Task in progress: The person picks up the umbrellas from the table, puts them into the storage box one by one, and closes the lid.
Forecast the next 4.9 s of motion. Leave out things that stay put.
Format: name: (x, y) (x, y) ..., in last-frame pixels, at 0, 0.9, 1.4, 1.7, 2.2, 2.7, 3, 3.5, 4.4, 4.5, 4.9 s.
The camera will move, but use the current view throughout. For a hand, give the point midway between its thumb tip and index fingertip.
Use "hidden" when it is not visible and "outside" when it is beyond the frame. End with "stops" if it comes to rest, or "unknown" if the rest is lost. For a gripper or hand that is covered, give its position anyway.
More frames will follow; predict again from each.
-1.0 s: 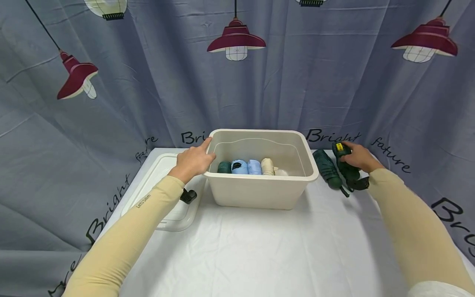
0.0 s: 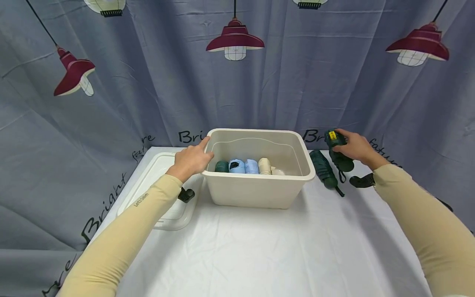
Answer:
dark green folded umbrella with yellow tag: (338, 151) (321, 141) (312, 142) (308, 141) (295, 142) (285, 149) (282, 151) (281, 158) (280, 167) stops
right hand: (342, 138) (322, 130) (313, 130) (307, 130) (293, 131) (282, 140) (278, 145) (277, 153) (281, 168) (281, 168) (279, 163)

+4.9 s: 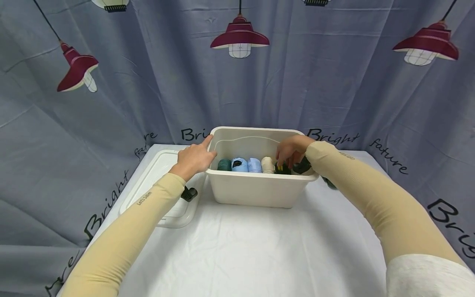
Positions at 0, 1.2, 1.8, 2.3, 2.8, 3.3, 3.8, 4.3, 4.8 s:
dark green folded umbrella: (330, 183) (330, 183) (330, 183) (330, 183) (330, 183) (330, 183) (330, 183) (330, 183) (339, 166)
right hand: (283, 162) (289, 137) (307, 126) (320, 126) (326, 133) (329, 141) (329, 149) (330, 155) (330, 158)

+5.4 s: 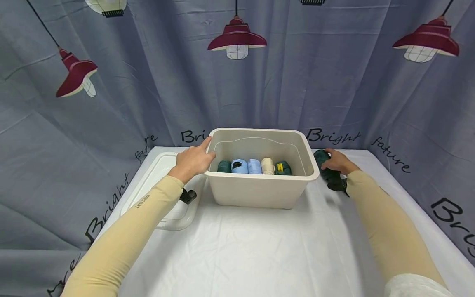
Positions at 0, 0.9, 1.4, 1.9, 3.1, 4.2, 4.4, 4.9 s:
dark green folded umbrella: (327, 167) (330, 164) (328, 155) (327, 147) (309, 140) (276, 148) (274, 148) (269, 153)
right hand: (331, 158) (333, 153) (332, 144) (331, 134) (312, 126) (276, 137) (272, 137) (267, 144)

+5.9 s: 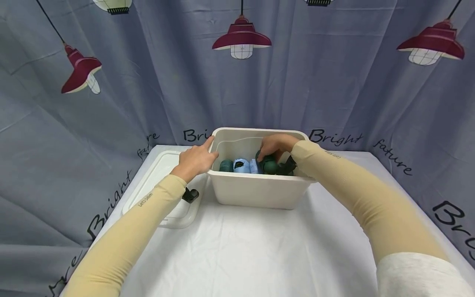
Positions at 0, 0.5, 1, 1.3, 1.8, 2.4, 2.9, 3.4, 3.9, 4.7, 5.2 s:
left hand: (221, 143) (221, 143) (222, 143) (221, 143) (222, 144) (222, 143) (220, 143) (221, 142) (217, 141) (196, 149) (187, 159)
right hand: (265, 161) (267, 163) (274, 151) (282, 147) (297, 144) (310, 148) (310, 151) (312, 152) stops

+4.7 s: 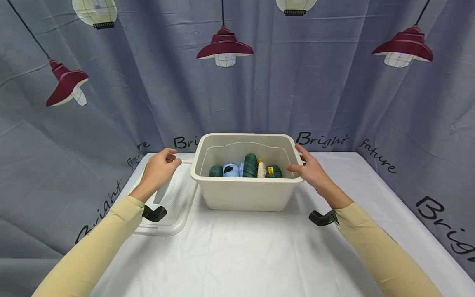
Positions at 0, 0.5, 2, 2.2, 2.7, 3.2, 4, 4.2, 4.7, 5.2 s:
white box lid with gray handle: (161, 194) (161, 194) (161, 194) (161, 194) (163, 194) (157, 190) (150, 168) (150, 163) (157, 154) (175, 150)
left hand: (184, 155) (175, 166) (169, 184) (169, 185) (169, 186) (164, 183) (156, 159) (155, 154) (162, 142) (179, 139)

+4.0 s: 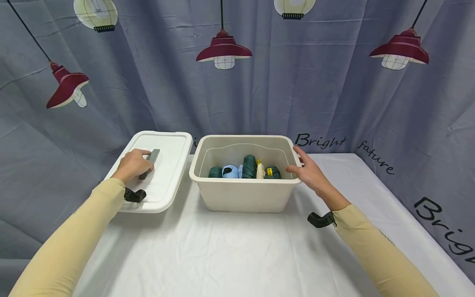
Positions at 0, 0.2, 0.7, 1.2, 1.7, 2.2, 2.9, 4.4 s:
white box lid with gray handle: (149, 168) (149, 163) (156, 153) (172, 150) (191, 149) (206, 149) (229, 154) (237, 154)
left hand: (155, 160) (155, 155) (161, 144) (179, 140) (199, 139) (215, 140) (235, 145) (213, 155)
right hand: (296, 156) (296, 156) (297, 156) (296, 156) (297, 156) (297, 156) (297, 155) (285, 157)

